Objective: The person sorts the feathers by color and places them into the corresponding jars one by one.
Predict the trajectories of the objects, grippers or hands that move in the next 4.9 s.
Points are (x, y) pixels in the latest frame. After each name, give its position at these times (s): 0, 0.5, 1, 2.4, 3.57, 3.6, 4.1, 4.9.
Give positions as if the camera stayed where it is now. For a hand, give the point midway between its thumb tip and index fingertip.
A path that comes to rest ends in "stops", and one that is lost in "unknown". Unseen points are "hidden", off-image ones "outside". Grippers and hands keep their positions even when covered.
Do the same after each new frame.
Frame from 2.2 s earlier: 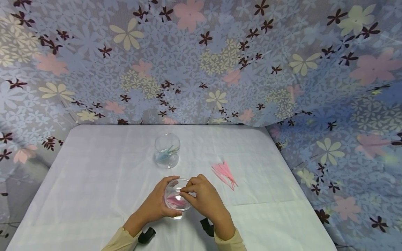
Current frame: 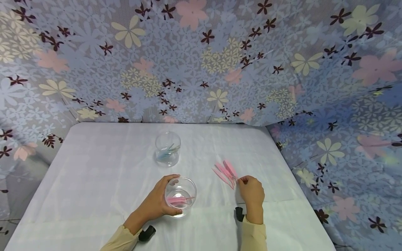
pink feather: (230, 170) (230, 165) (212, 168) (182, 188) (177, 197) (177, 197) hidden hidden
right hand: (244, 180) (245, 173) (232, 172) (194, 185) (187, 190) (187, 190) (204, 176) (234, 180)

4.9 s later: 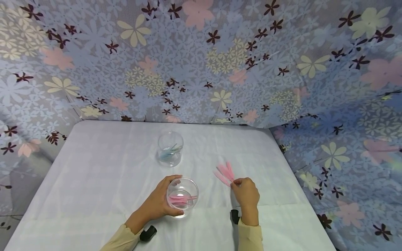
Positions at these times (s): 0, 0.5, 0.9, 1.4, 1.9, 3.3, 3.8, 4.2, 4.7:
pink feather: (224, 173) (227, 172) (213, 174) (202, 181) (184, 186) (175, 200) hidden hidden hidden
right hand: (237, 182) (239, 182) (230, 173) (218, 180) (196, 186) (178, 196) (201, 178) (242, 180) (243, 189)

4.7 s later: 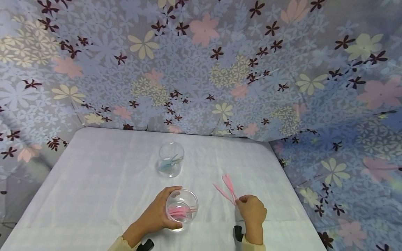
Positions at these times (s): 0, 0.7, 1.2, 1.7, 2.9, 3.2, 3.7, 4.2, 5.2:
pink feather: (227, 184) (228, 184) (231, 182) (221, 171) (179, 205) (177, 209) (176, 210) hidden hidden
right hand: (243, 200) (240, 196) (241, 191) (234, 183) (191, 199) (187, 201) (184, 203) (192, 196) (239, 196)

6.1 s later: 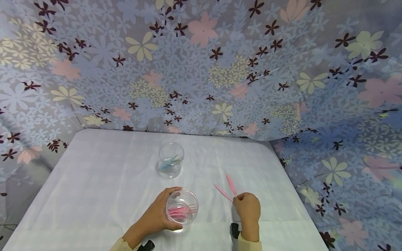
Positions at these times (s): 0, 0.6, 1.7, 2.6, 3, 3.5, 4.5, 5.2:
pink feather: (231, 185) (231, 186) (200, 194) (179, 207) (177, 210) (177, 212) hidden hidden
right hand: (242, 199) (246, 196) (220, 192) (190, 200) (185, 203) (188, 202) (245, 199) (247, 197)

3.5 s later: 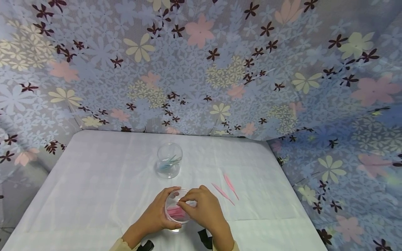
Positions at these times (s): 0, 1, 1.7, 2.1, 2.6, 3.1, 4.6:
pink feather: (230, 185) (230, 185) (229, 188) (230, 187) (227, 174) (193, 198) (175, 213)
right hand: (186, 201) (243, 198) (245, 196) (245, 198) (242, 183) (211, 198) (178, 207)

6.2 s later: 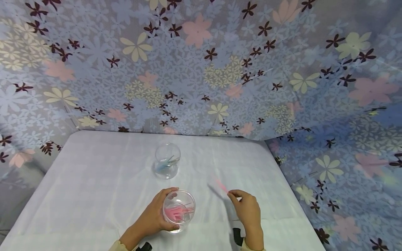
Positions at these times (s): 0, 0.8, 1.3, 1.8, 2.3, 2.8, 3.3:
clear round jar with pink feathers: (179, 209) (179, 209) (179, 209) (178, 209) (176, 210) (176, 209) (141, 184)
pink feather: (222, 186) (213, 192) (188, 209) (176, 213) (171, 214) hidden hidden
left hand: (185, 207) (185, 207) (185, 207) (185, 206) (185, 206) (184, 205) (153, 182)
right hand: (233, 193) (224, 192) (200, 203) (184, 203) (178, 209) (176, 210) (198, 195)

